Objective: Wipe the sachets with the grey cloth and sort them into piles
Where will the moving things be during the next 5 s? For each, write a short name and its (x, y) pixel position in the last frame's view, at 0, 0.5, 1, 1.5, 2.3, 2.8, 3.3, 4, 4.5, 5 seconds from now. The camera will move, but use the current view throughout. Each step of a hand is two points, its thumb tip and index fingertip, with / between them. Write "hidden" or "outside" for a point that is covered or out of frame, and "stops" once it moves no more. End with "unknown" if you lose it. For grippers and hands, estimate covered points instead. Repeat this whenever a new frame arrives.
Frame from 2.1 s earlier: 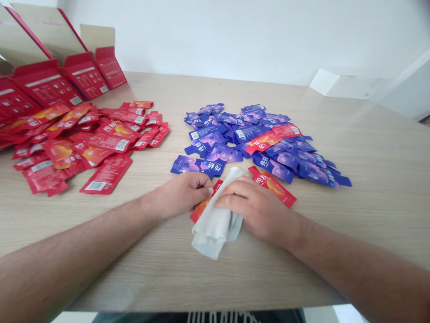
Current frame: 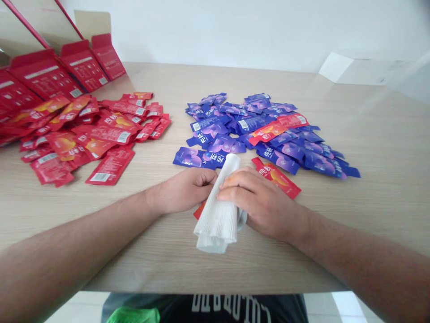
grey cloth: (220, 212) (210, 210) (207, 221) (220, 203) (225, 189) (210, 216) (260, 163) (260, 161) (255, 167) (236, 188)
red and orange sachet: (201, 210) (221, 176) (221, 174) (199, 207) (212, 207) (216, 181) (212, 183) (217, 197) (213, 202) (210, 198)
left hand: (222, 192)/(219, 200) (220, 183)/(215, 189) (220, 184)/(215, 191) (223, 184)/(218, 192) (227, 188)/(220, 189) (221, 177)/(213, 182) (206, 180)/(204, 187) (218, 210)/(214, 184) (212, 191)/(204, 193) unknown
right hand: (231, 200)/(220, 197) (221, 209)/(210, 202) (217, 216)/(206, 211) (229, 197)/(218, 191) (240, 182)/(231, 174) (225, 205)/(215, 199) (259, 162)/(257, 155) (260, 162)/(258, 154) (256, 165)/(254, 159) (244, 180)/(235, 170)

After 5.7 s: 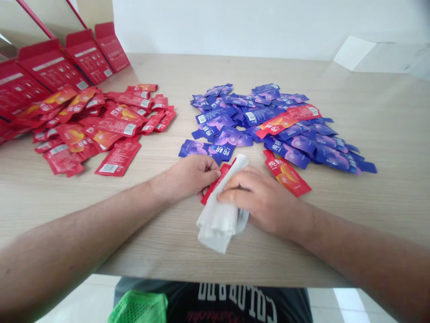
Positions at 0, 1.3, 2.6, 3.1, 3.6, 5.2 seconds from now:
grey cloth: (222, 214) (219, 220) (220, 210) (232, 184) (227, 206) (227, 221)
red and orange sachet: (213, 184) (224, 171) (224, 175) (219, 201) (214, 169) hidden
left hand: (221, 176)/(218, 182) (223, 177)/(221, 184) (223, 170)/(218, 178) (228, 180)/(220, 182) (214, 157)/(206, 163) (200, 112)/(198, 115)
right hand: (232, 202)/(222, 199) (230, 206)/(217, 203) (230, 202)/(217, 195) (241, 177)/(231, 170) (237, 198)/(222, 192) (235, 207)/(224, 202)

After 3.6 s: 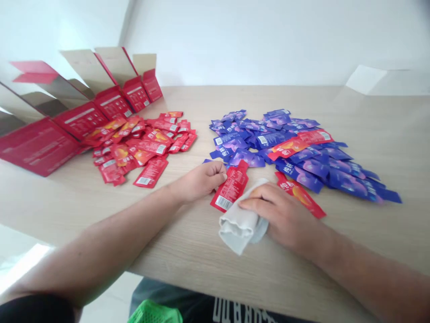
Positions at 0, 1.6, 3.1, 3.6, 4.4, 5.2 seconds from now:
grey cloth: (242, 222) (242, 236) (256, 312) (247, 224) (246, 209) (240, 231)
red and orange sachet: (302, 196) (302, 196) (249, 200) (237, 206) (239, 214) (227, 215)
left hand: (231, 177)/(224, 182) (220, 138)/(217, 140) (247, 186)/(241, 187) (242, 196)/(240, 198) (245, 194)/(237, 198) (242, 197)/(238, 202)
right hand: (250, 215)/(238, 209) (249, 223)/(239, 218) (258, 288)/(242, 284) (257, 214)/(246, 208) (255, 203)/(247, 198) (248, 220)/(237, 214)

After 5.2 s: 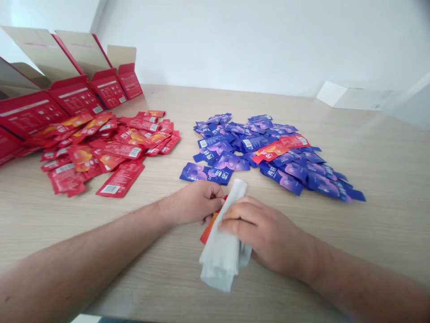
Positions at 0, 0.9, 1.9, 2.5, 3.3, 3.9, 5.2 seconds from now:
grey cloth: (224, 244) (230, 239) (220, 259) (217, 262) (219, 249) (222, 249) (237, 239)
red and orange sachet: (211, 225) (215, 228) (214, 223) (214, 218) (217, 212) (220, 211) (222, 213)
left hand: (228, 204)/(223, 210) (228, 206)/(224, 210) (227, 201)/(222, 205) (228, 200)/(222, 205) (228, 197)/(222, 202) (227, 197)/(223, 203) (227, 196)/(221, 200)
right hand: (233, 230)/(221, 224) (238, 225)/(228, 222) (230, 244)/(219, 243) (226, 251)/(213, 246) (226, 243)/(214, 238) (230, 241)/(217, 237) (238, 235)/(232, 232)

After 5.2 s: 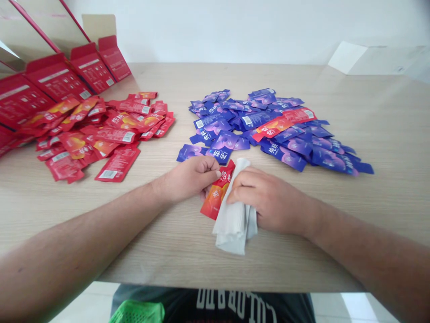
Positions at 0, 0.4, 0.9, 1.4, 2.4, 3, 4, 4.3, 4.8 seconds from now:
grey cloth: (234, 215) (235, 215) (230, 211) (249, 169) (261, 157) (251, 171) (214, 223) (217, 210) (214, 234)
red and orange sachet: (217, 191) (216, 192) (211, 205) (207, 187) (219, 199) (219, 201) (226, 176) (228, 172) (224, 184)
left hand: (224, 175)/(218, 180) (224, 174)/(217, 179) (229, 182)/(222, 186) (207, 171)/(202, 176) (221, 208)/(213, 182) (218, 186)/(214, 190) (223, 183)/(217, 188) (223, 181)/(215, 186) (224, 181)/(218, 188)
right hand: (235, 212)/(230, 210) (235, 215)/(230, 213) (237, 201)/(227, 197) (256, 167)/(251, 159) (260, 159)/(260, 154) (257, 169)/(249, 158) (225, 215)/(214, 211) (226, 209)/(215, 203) (221, 231)/(212, 229)

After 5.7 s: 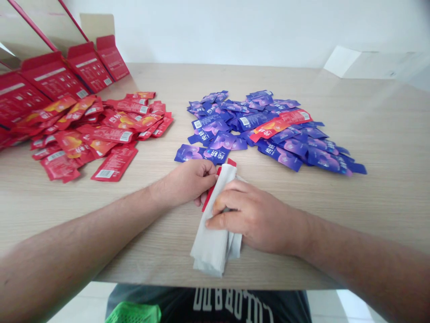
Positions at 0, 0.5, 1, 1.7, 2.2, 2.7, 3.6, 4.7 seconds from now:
grey cloth: (216, 228) (228, 227) (231, 228) (219, 212) (222, 204) (225, 196) (221, 207) (210, 213)
red and orange sachet: (214, 188) (215, 189) (215, 188) (209, 193) (222, 177) (213, 189) (207, 194) (225, 173)
right hand: (221, 227)/(211, 228) (232, 219)/(226, 218) (232, 220)/(228, 219) (229, 204)/(218, 199) (232, 198)/(221, 192) (233, 194)/(221, 186) (232, 200)/(220, 193) (222, 206)/(212, 200)

